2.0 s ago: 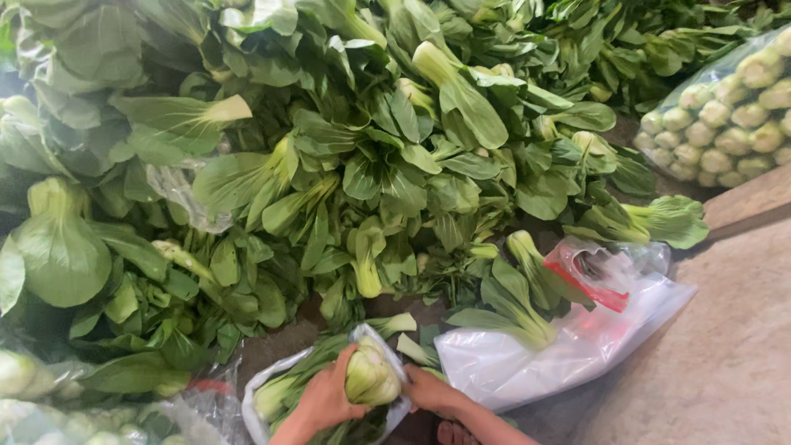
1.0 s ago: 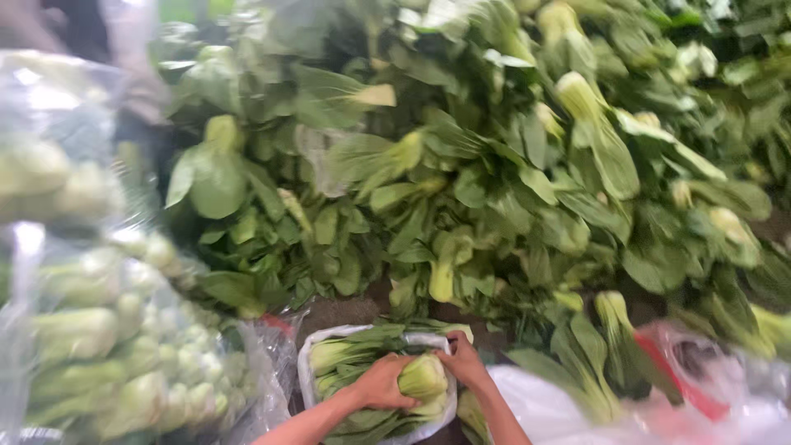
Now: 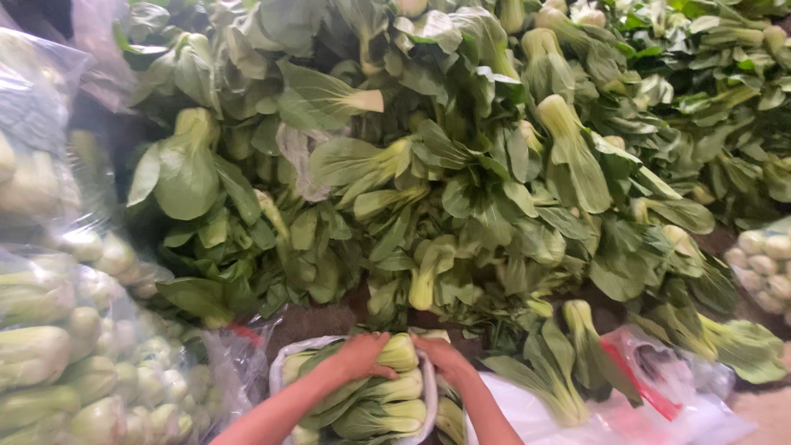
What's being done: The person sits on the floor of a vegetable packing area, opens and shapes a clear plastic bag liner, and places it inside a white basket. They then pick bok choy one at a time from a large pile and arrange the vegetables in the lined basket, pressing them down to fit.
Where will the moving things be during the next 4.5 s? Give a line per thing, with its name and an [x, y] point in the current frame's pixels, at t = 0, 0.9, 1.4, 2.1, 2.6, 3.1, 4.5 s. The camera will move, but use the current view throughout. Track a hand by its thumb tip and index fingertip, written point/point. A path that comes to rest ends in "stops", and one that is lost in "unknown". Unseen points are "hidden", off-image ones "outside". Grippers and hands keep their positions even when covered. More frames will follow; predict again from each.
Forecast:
plastic bag with rolled white rim: [353, 393] [360, 392] [355, 395] [371, 386] [366, 387] [359, 387] [358, 372]
left hand: [401, 378]/[392, 334] [371, 353]/[362, 335] [345, 363]/[325, 330] [323, 353]/[310, 340] outside/[305, 441] [320, 421]/[307, 415] [396, 390]/[396, 348]
right hand: [411, 334]/[403, 341] [397, 351]/[401, 342] [395, 356]/[397, 337] [408, 349]/[416, 330] [426, 427]/[437, 394] [417, 427]/[436, 406] [407, 311]/[433, 286]

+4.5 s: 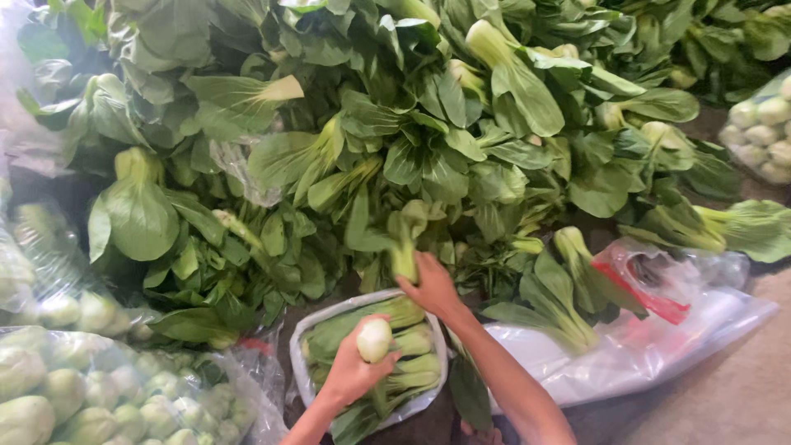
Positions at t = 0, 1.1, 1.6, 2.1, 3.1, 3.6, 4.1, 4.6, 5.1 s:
plastic bag with rolled white rim: [368, 361] [368, 361] [368, 361] [368, 361] [403, 332] [388, 343] [376, 353] stops
bok choy: [403, 245] [397, 373] [394, 310] [429, 309] hidden hidden hidden hidden hidden
bok choy: [373, 346] [353, 387] [381, 347] [436, 349] [372, 378] [369, 387] [365, 400] stops
bok choy: [552, 309] [556, 307] [421, 329] [459, 320] [366, 373] [363, 380] [361, 383] [411, 365] [441, 328]
bok choy: [198, 328] [198, 328] [198, 328] [198, 328] [198, 328] [198, 328] [198, 328] [198, 328] [254, 300]
left hand: [395, 357]/[388, 318] [357, 382]/[381, 345] [402, 361]/[389, 309] [400, 337]/[403, 307] [358, 392]/[357, 394] [347, 418]/[348, 416] [291, 348]/[284, 347] [245, 299]/[204, 317] [293, 298]/[275, 305]
right hand: [397, 279]/[417, 248] [564, 326]/[595, 300] [410, 347]/[423, 290] [423, 357]/[440, 295] [391, 408]/[352, 364] [379, 419]/[344, 373] [364, 407]/[335, 366] [400, 386]/[400, 329] [434, 336]/[441, 291]

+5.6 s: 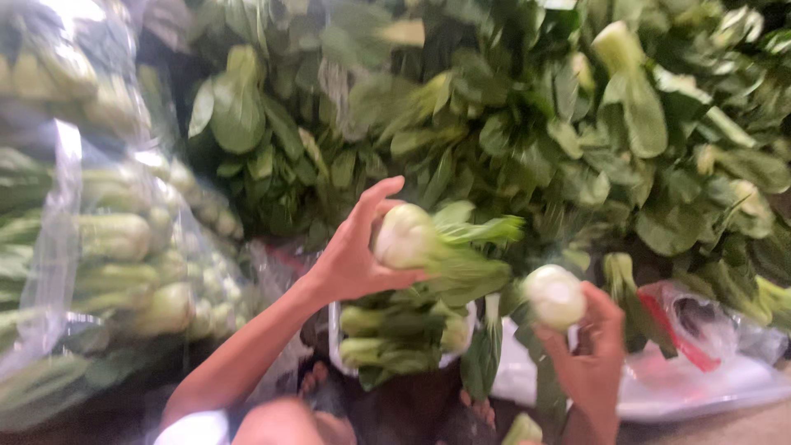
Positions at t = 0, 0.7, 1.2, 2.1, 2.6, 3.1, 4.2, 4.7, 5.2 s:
plastic bag with rolled white rim: [400, 328] [400, 328] [400, 328] [402, 323] [404, 324] [402, 310] [403, 310] [402, 317] [400, 311]
bok choy: [552, 315] [538, 281] [448, 277] [400, 254] [388, 264] [358, 256] [369, 260] stops
bok choy: [433, 247] [410, 340] [415, 325] [388, 282] [382, 291] [353, 273] [370, 282] stops
left hand: [418, 283]/[394, 184] [366, 299]/[390, 221] [399, 323]/[390, 229] [378, 263]/[370, 270] [368, 266]/[370, 270] [365, 255]/[365, 264] [345, 314]/[339, 318] [355, 379]/[336, 354] [347, 346]/[339, 337]
right hand: [541, 330]/[582, 287] [537, 298]/[577, 244] [440, 314]/[464, 244] [415, 320]/[404, 243] [392, 330]/[374, 259] [384, 322]/[368, 259] [382, 343]/[367, 270] [377, 352]/[363, 281] [370, 340]/[362, 280]

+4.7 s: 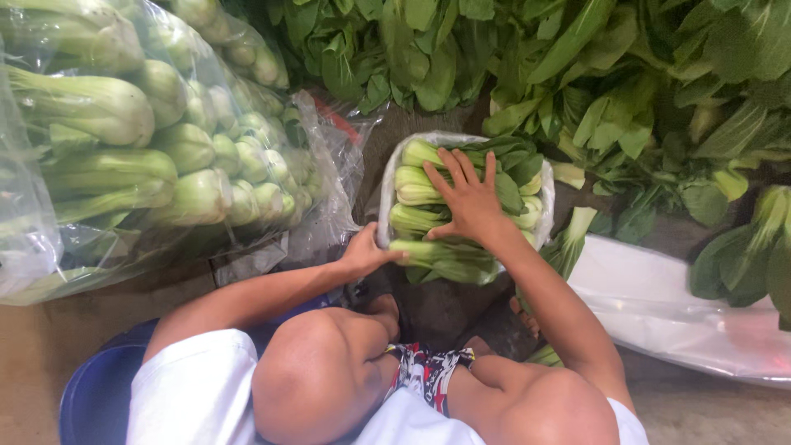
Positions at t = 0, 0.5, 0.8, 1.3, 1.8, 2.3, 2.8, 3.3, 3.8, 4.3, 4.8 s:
plastic bag with rolled white rim: [465, 205] [465, 203] [463, 214] [460, 224] [454, 223] [444, 212] [446, 207] [447, 206] [446, 214] [442, 207] [443, 205]
bok choy: [445, 157] [451, 157] [453, 165] [474, 179] [474, 179] [474, 179] [474, 179] [474, 179] hidden hidden hidden
bok choy: [439, 188] [443, 187] [452, 198] [476, 222] stops
left hand: [404, 258]/[388, 227] [400, 229]/[393, 215] [390, 135]/[398, 151] [412, 156]/[411, 144] [418, 156]/[418, 135] [412, 146]/[412, 135] [408, 148]/[400, 140] [423, 145]/[422, 122] [506, 166]/[526, 149] [522, 163]/[527, 155] [528, 149]/[531, 148]
right hand: [431, 241]/[427, 161] [426, 228]/[427, 160] [404, 179]/[422, 146] [413, 188]/[415, 160] [541, 176]/[543, 161] [512, 167]/[517, 168] [512, 169]/[504, 160] [514, 161]/[520, 149] [529, 180]/[544, 163] [494, 253]/[509, 245] [500, 258]/[512, 243]

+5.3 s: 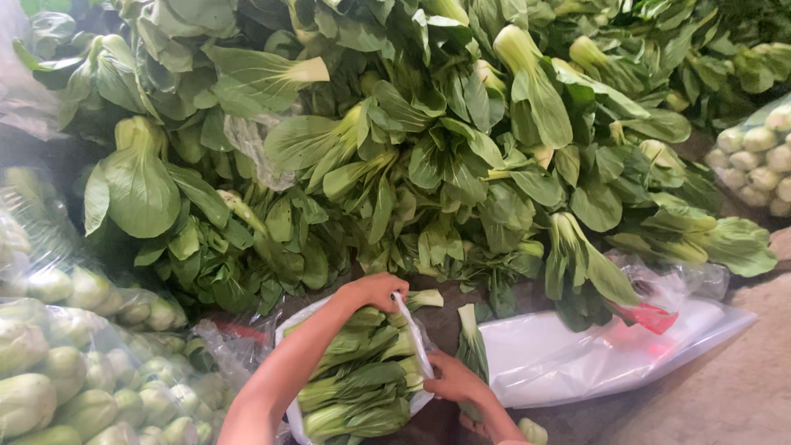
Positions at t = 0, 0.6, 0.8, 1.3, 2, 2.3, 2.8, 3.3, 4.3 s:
plastic bag with rolled white rim: [353, 368] [338, 374] [340, 367] [336, 364] [336, 364] [336, 364] [336, 364] [330, 360] [341, 378]
bok choy: hidden hidden [433, 160] [420, 282] [409, 329] [404, 332] [395, 313] [362, 348] [380, 383]
bok choy: hidden hidden hidden [458, 236] [455, 267] [456, 343] [420, 345] [368, 384] [376, 419]
left hand: [400, 309]/[403, 297] [392, 311]/[398, 295] [415, 311]/[418, 295] [398, 251]/[429, 267] [410, 330]/[416, 320] [400, 327]/[388, 304] [422, 389]/[375, 292] [373, 409]/[357, 322] outside/[385, 361]
right hand: [427, 385]/[417, 360] [442, 310]/[446, 293] [438, 197]/[453, 147] [455, 301]/[439, 281] [443, 255]/[464, 241] [450, 318]/[446, 294] [434, 369]/[429, 311] [403, 382]/[403, 378] [403, 375]/[409, 382]

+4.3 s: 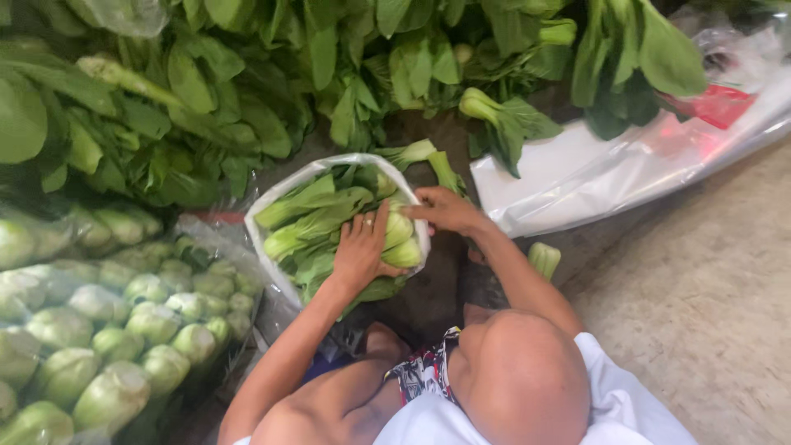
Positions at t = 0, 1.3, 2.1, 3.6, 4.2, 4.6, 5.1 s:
small bok choy: [504, 120] [531, 48] hidden hidden hidden hidden hidden
bok choy: hidden hidden outside [367, 188] [367, 191] [379, 165] [378, 152]
bok choy: hidden hidden hidden [511, 87] [408, 173] [425, 191] [414, 191]
left hand: [401, 277]/[382, 201] [403, 248]/[376, 196] [403, 250]/[377, 197] [351, 173]/[355, 149] [381, 176]/[370, 140] [390, 170]/[356, 120] [429, 227]/[345, 118]
right hand: [404, 211]/[413, 216] [513, 56]/[534, 23] outside [509, 93]/[528, 56] [406, 186]/[416, 139] [445, 190]/[419, 137] [461, 199]/[428, 133]

